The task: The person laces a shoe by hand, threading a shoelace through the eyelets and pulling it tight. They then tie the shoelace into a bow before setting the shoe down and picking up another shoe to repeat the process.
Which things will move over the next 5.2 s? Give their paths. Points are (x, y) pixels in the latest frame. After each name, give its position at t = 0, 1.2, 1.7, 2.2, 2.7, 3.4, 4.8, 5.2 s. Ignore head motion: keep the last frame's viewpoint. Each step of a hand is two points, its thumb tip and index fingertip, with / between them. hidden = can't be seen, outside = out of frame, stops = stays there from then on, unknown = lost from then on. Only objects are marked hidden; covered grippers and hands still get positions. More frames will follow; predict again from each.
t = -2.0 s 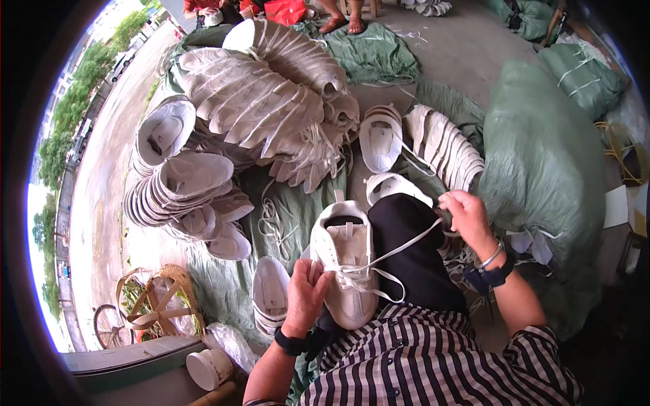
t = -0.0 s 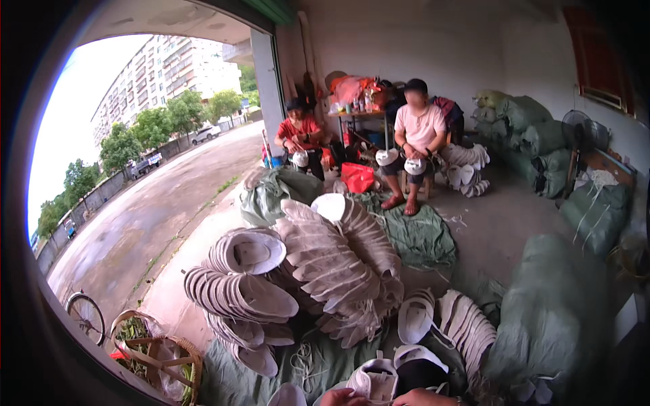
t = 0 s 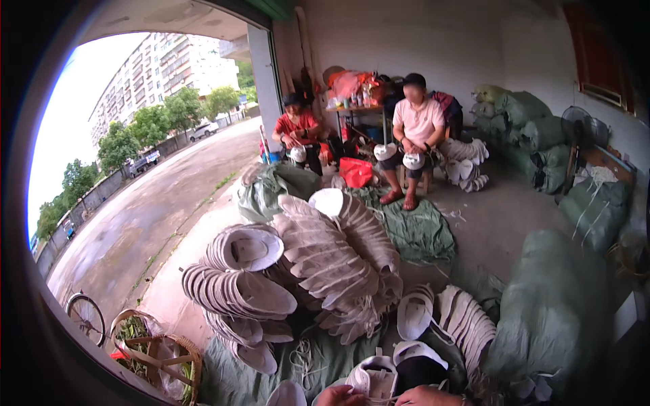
white sneaker upper: (373, 384) (374, 388) outside (373, 396) stops
white shoelace: (374, 398) (369, 399) (408, 379) (381, 397) (376, 402) stops
left hand: (360, 396)/(360, 393) (283, 366)/(280, 370) (406, 378)/(412, 366) (313, 345)/(311, 338) (289, 382)/(294, 388) (353, 405)/(347, 401) (321, 377)/(321, 378) (323, 386)/(326, 391)
right hand: outside (419, 398)/(418, 397) (406, 401)/(396, 393) (463, 388)/(460, 387) (455, 383)/(452, 381) (393, 404)/(393, 401) outside/(408, 405) (461, 380)/(463, 379)

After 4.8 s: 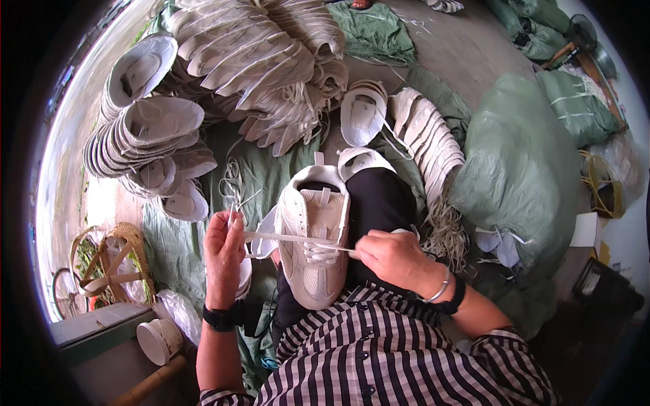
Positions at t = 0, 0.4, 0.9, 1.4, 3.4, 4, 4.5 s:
white sneaker upper: (313, 235) (313, 235) (311, 235) (312, 237) (323, 202) (324, 243) (316, 234)
white shoelace: (319, 247) (322, 247) (319, 248) (318, 250) hidden (332, 209) (340, 240)
left hand: (238, 217)/(239, 218) (248, 227)/(255, 234) (285, 243)/(291, 245) (291, 246)/(292, 256) (321, 207)/(334, 196) (337, 213)/(331, 208) (310, 222)/(311, 214)
right hand: (363, 251)/(364, 249) (431, 215)/(432, 212) (353, 240)/(357, 238) (348, 247)/(350, 245) (342, 232)/(340, 223) (344, 226)/(342, 213) (364, 173)/(360, 177)

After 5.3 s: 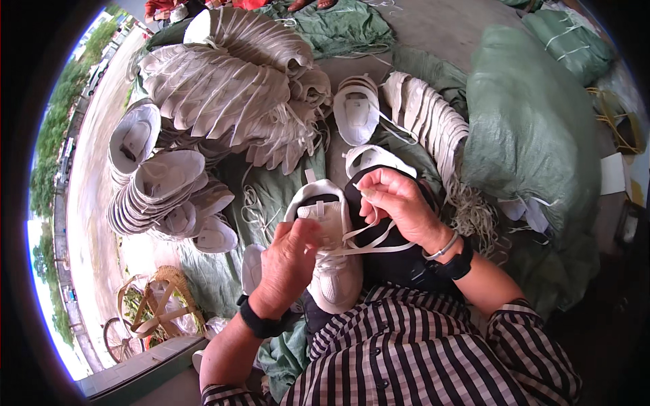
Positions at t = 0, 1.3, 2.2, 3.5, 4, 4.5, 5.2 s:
white sneaker upper: (327, 247) (324, 248) (325, 248) (321, 244) (321, 244) (318, 222) (320, 218)
white shoelace: (340, 252) (329, 254) (328, 255) (329, 248) (334, 241) (353, 230) (378, 216)
left hand: (315, 247)/(318, 235) (313, 239)/(311, 233) (314, 242)/(315, 242) (184, 249)/(192, 243) (248, 247)/(254, 241) (342, 247)/(338, 239) (337, 244)/(329, 237)
right hand: (366, 192)/(360, 188) (344, 235)/(346, 233) (340, 243)/(337, 241) (449, 170)/(434, 182) (470, 159)/(465, 161) (359, 227)/(355, 220) (402, 213)/(404, 210)

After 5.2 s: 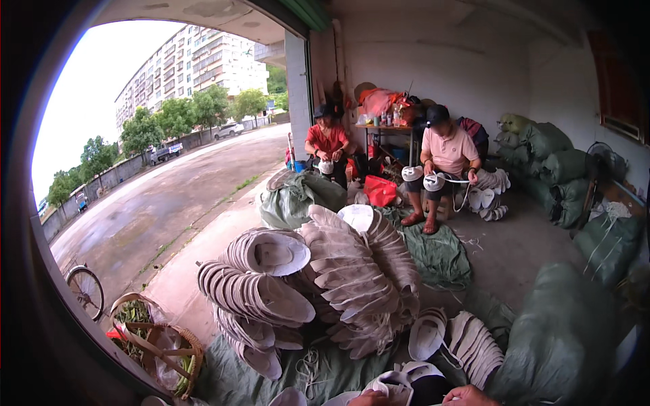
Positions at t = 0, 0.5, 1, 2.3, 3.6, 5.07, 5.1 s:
white sneaker upper: (391, 392) (392, 397) (389, 400) (387, 399) outside stops
white shoelace: (427, 403) outside outside outside outside outside outside
left hand: outside/(389, 405) outside/(379, 405) outside outside (337, 394)/(335, 393) outside outside
right hand: (444, 403)/(445, 403) (452, 391)/(451, 390) outside outside (417, 403)/(419, 398) outside outside

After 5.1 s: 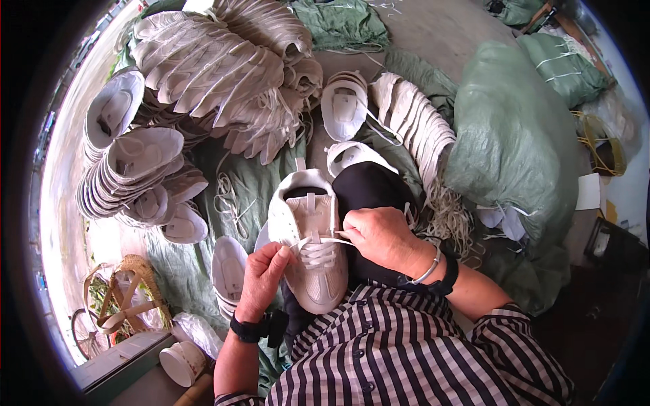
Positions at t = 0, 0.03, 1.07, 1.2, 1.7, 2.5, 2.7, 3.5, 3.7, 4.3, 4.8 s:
white sneaker upper: (310, 242) (309, 242) (309, 242) (310, 237) (304, 213) (317, 251) (319, 249) (313, 243) (310, 251) (312, 244) (313, 244)
white shoelace: (317, 248) (316, 248) (319, 247) (316, 243) (324, 242) (337, 241) (344, 243) (319, 243) (312, 255) (319, 244) (325, 226)
left hand: (286, 250)/(293, 264) (286, 250)/(293, 263) (296, 241)/(293, 229) (306, 236)/(304, 215) (302, 238)/(314, 219) (325, 246)/(325, 238) (327, 253)/(326, 245) (280, 243)/(281, 232) (276, 248)/(281, 240) (308, 242)/(298, 241) (283, 252)/(275, 247)
right hand: (349, 229)/(358, 232) (348, 229)/(357, 232) (343, 229)/(343, 227) (343, 230)/(340, 229) (326, 231)/(320, 223) (351, 217)/(351, 207) (351, 227)/(355, 210) (350, 198)/(345, 194) (299, 235)/(298, 233) (336, 225)/(339, 237) (573, 119)/(577, 119)

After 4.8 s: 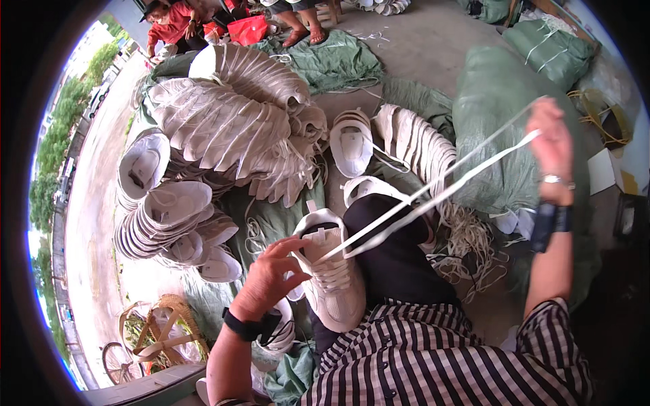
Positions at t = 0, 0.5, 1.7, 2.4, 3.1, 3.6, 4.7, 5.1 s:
white sneaker upper: (329, 269) (332, 267) (329, 268) (328, 267) (328, 270) (330, 270) (326, 256) (326, 246)
white shoelace: (340, 254) (348, 241) (334, 269) (339, 267) (336, 268) (336, 267) (338, 269) hidden
left hand: (305, 279)/(298, 275) (326, 234)/(334, 238) (251, 273)/(271, 284) (204, 285)/(207, 286) (295, 267)/(296, 264) (313, 268)/(316, 274) (318, 256)/(305, 239) (322, 261)/(316, 238)
right hand: (550, 104)/(552, 102) (606, 94)/(602, 94) (360, 253)/(364, 252) (354, 252)/(356, 247) (352, 252)/(356, 248) (343, 148)/(339, 152) (329, 256)/(331, 253) (325, 249)/(320, 239)

